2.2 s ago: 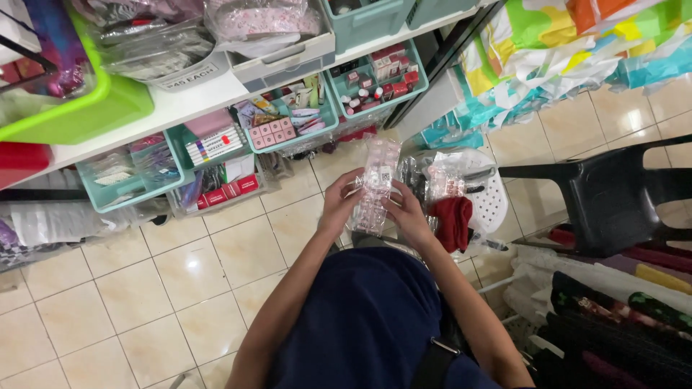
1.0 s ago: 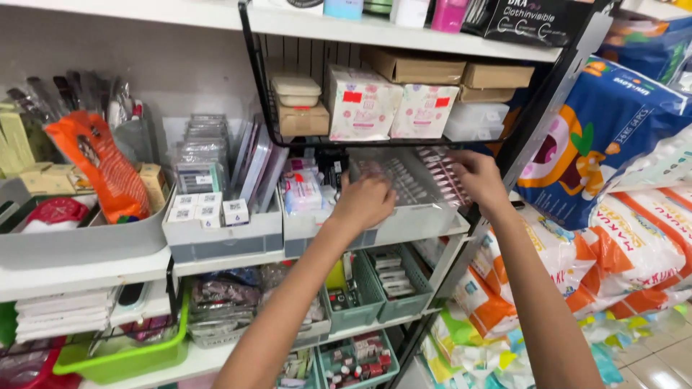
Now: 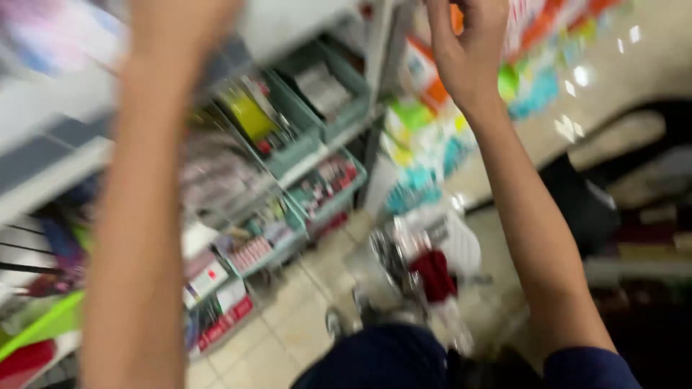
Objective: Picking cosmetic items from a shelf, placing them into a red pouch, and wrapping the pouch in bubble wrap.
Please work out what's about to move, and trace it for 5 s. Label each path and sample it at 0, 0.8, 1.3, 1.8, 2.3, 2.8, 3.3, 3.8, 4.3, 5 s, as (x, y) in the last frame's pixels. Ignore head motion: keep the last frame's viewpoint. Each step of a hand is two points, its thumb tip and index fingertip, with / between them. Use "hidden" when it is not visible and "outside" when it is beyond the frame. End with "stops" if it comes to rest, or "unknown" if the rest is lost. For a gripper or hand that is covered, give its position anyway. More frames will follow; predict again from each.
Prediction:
red cloth: (435, 276) (437, 259) (456, 259) (466, 256) (402, 228) (308, 278) (309, 272) (302, 250) (283, 260) (246, 234)
clear packet of reddish press-on nails: hidden hidden (427, 251) (405, 248) (333, 238) (293, 255) (308, 253) (324, 286) (315, 288) (287, 272)
left hand: (283, 40)/(268, 45) (412, 269)/(410, 266) (423, 254)/(408, 251) (409, 250)/(412, 246) (321, 235)/(356, 228) (291, 262)/(315, 254) (309, 260)/(337, 256) (315, 272)/(310, 257) (291, 268)/(300, 253) (266, 256)/(279, 236)
right hand: outside/(423, 11) (436, 274)/(442, 256) (455, 258)/(454, 259) (465, 247)/(469, 244) (399, 218)/(405, 213) (324, 281)/(309, 265) (329, 272)/(311, 265) (322, 247)/(302, 241) (302, 258)/(285, 248) (268, 232)/(255, 215)

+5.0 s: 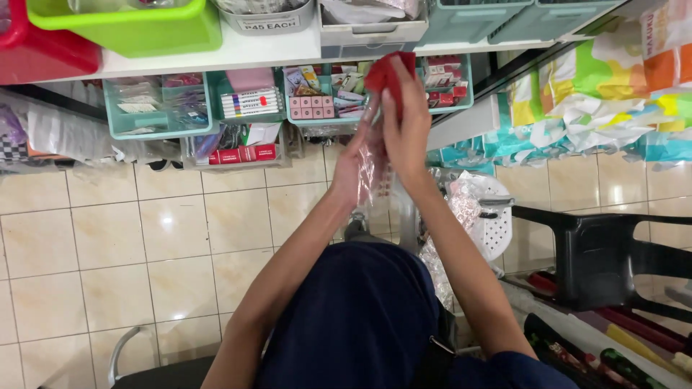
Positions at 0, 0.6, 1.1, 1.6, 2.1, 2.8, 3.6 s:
red cloth: (387, 78) (436, 110) (387, 179) (385, 120) (436, 221) (459, 237) (459, 237)
clear packet of reddish press-on nails: (371, 151) (393, 149) (401, 115) (376, 160) (390, 146) (414, 161) (590, 58)
left hand: (365, 120)/(386, 108) (369, 133)/(370, 126) (387, 133)/(394, 106) (367, 140)/(390, 129) (386, 158)/(383, 142) (423, 193)/(411, 131) (531, 157)/(574, 101)
right hand: (387, 95)/(391, 64) (427, 98)/(441, 91) (376, 173)/(392, 146) (387, 137)/(383, 112) (433, 219)/(433, 207) (424, 182)/(420, 172) (554, 141)/(585, 112)

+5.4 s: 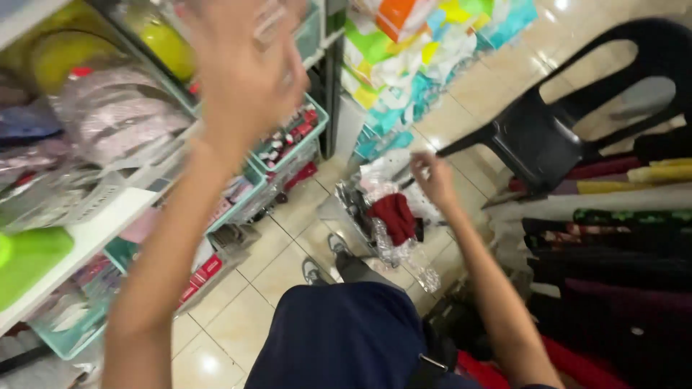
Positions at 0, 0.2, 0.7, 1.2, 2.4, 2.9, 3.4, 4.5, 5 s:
red cloth: (395, 218) (386, 203) (411, 210) (420, 214) (314, 240) (267, 236) (260, 214) (305, 225) (245, 250)
clear packet of pale pink press-on nails: (382, 201) (382, 201) (382, 201) (383, 212) (285, 215) (248, 212) (279, 252) (250, 221) (239, 208)
right hand: (413, 169)/(412, 161) (389, 217)/(394, 199) (414, 206)/(414, 201) (422, 207)/(426, 203) (305, 230)/(309, 227) (281, 256)/(257, 229) (262, 239)/(253, 209) (283, 218)/(300, 209) (247, 253)/(228, 235)

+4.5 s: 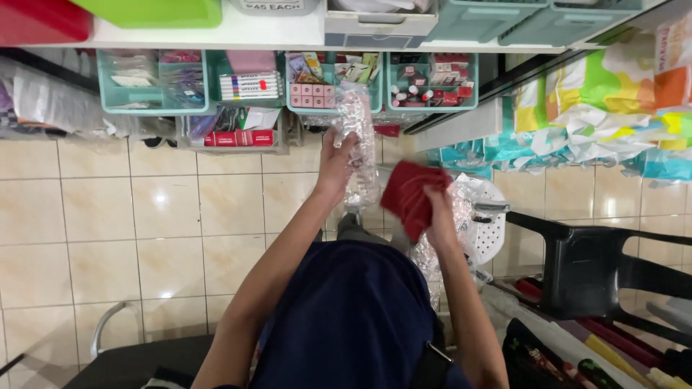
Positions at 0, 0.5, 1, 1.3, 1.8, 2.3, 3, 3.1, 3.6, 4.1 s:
red cloth: (413, 197) (358, 175) (352, 180) (377, 121) (356, 186) (320, 127) (394, 161) (429, 181) (446, 221) (474, 241)
clear packet of pale pink press-on nails: (357, 146) (361, 127) (356, 130) (362, 174) (357, 139) (330, 182) (354, 195) (357, 188) (369, 171) (419, 168)
left hand: (351, 137)/(339, 128) (346, 128)/(361, 127) (336, 121)/(358, 129) (356, 140)/(376, 142) (327, 140)/(359, 135) (294, 138)/(323, 134) (358, 187)/(360, 156) (356, 184)/(357, 159) (364, 169)/(352, 149) (411, 177)/(419, 146)
right hand: (409, 177)/(418, 178) (357, 179)/(359, 152) (348, 196)/(343, 165) (381, 139)/(376, 106) (352, 204)/(338, 176) (307, 143)/(315, 113) (391, 134)/(397, 138) (433, 148)/(436, 157) (423, 219)/(446, 206) (429, 178)/(432, 159)

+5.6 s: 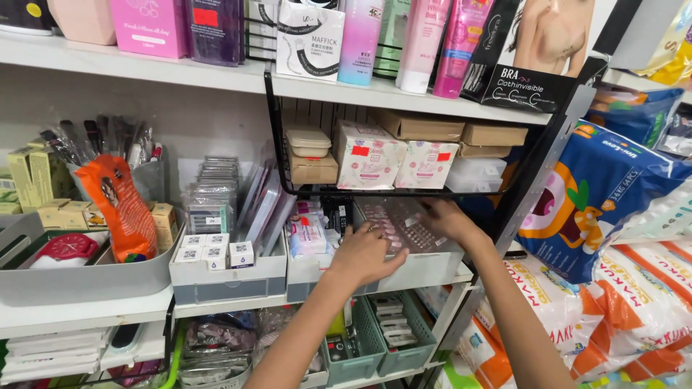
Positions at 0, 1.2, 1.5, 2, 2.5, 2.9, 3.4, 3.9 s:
clear packet of pale pink press-on nails: (413, 224) (398, 217) (397, 217) hidden hidden hidden hidden hidden
left hand: (408, 251)/(387, 254) (410, 251)/(387, 261) (410, 252)/(388, 259) (410, 253)/(395, 239) (412, 320)/(412, 302) outside outside outside
right hand: (417, 217)/(417, 203) (384, 243)/(386, 234) (390, 244)/(386, 231) (424, 238)/(428, 236) outside outside outside outside

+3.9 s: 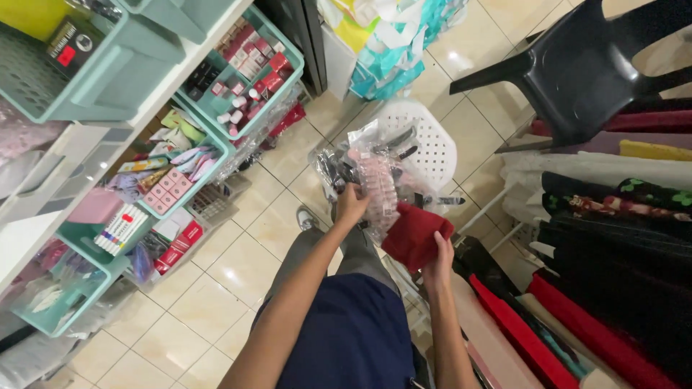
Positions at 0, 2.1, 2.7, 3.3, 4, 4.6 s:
red cloth: (415, 236) (203, 307) (172, 300) (174, 324) (232, 296) (151, 307)
clear packet of light pink press-on nails: (378, 192) (278, 274) (200, 278) (160, 269) (202, 282) (187, 311)
left hand: (375, 194)/(362, 190) (233, 254)/(259, 240) (178, 264)/(210, 272) (146, 286)/(178, 253) (174, 269)/(172, 260) (119, 310)/(153, 276)
right hand: (433, 232)/(436, 222) (152, 291)/(137, 265) (204, 331)/(138, 323) (195, 355)/(156, 340) (222, 271)/(225, 255) (168, 348)/(127, 325)

